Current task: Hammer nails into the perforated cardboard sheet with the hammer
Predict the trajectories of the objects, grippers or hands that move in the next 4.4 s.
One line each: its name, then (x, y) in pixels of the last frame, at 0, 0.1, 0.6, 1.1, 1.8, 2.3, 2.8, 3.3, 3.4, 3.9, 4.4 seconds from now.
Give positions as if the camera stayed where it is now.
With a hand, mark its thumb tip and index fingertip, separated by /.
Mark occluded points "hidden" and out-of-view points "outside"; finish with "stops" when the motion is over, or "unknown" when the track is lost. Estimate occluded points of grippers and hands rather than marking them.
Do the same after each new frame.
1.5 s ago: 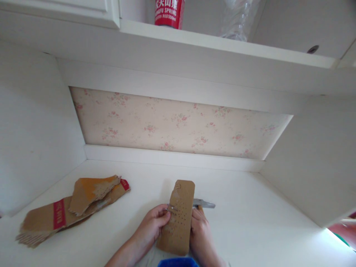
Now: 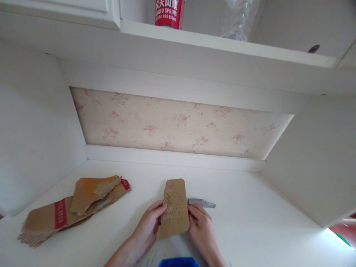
perforated cardboard sheet: (175, 208) (175, 209) (177, 214) (177, 219) (180, 217) (180, 218) (182, 219) (180, 217) (181, 217) (182, 221) (178, 217)
left hand: (170, 206)/(172, 203) (170, 206)/(172, 203) (176, 211)/(180, 206) (176, 214)/(181, 209) (175, 212)/(179, 206) (175, 213)/(179, 208) (175, 213)/(181, 206) (174, 213)/(178, 205) (174, 214)/(178, 206) (175, 216)/(180, 210) (171, 210)/(174, 205)
right hand: (190, 213)/(181, 212) (193, 207)/(187, 205) (178, 218)/(174, 208) (179, 217)/(174, 213) (182, 219)/(176, 219) (182, 220)/(175, 221) (178, 216)/(174, 215) (181, 212)/(176, 206) (178, 217)/(174, 210) (177, 220)/(172, 225) (180, 213)/(176, 223)

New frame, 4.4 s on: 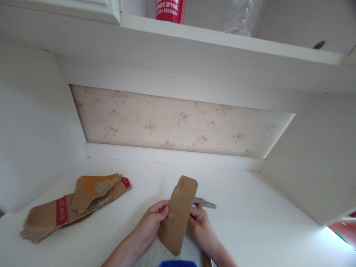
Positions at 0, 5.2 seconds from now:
perforated cardboard sheet: (179, 214) outside
left hand: (172, 208)/(174, 203) outside/(176, 265)
right hand: (181, 210)/(176, 221) (177, 262)/outside

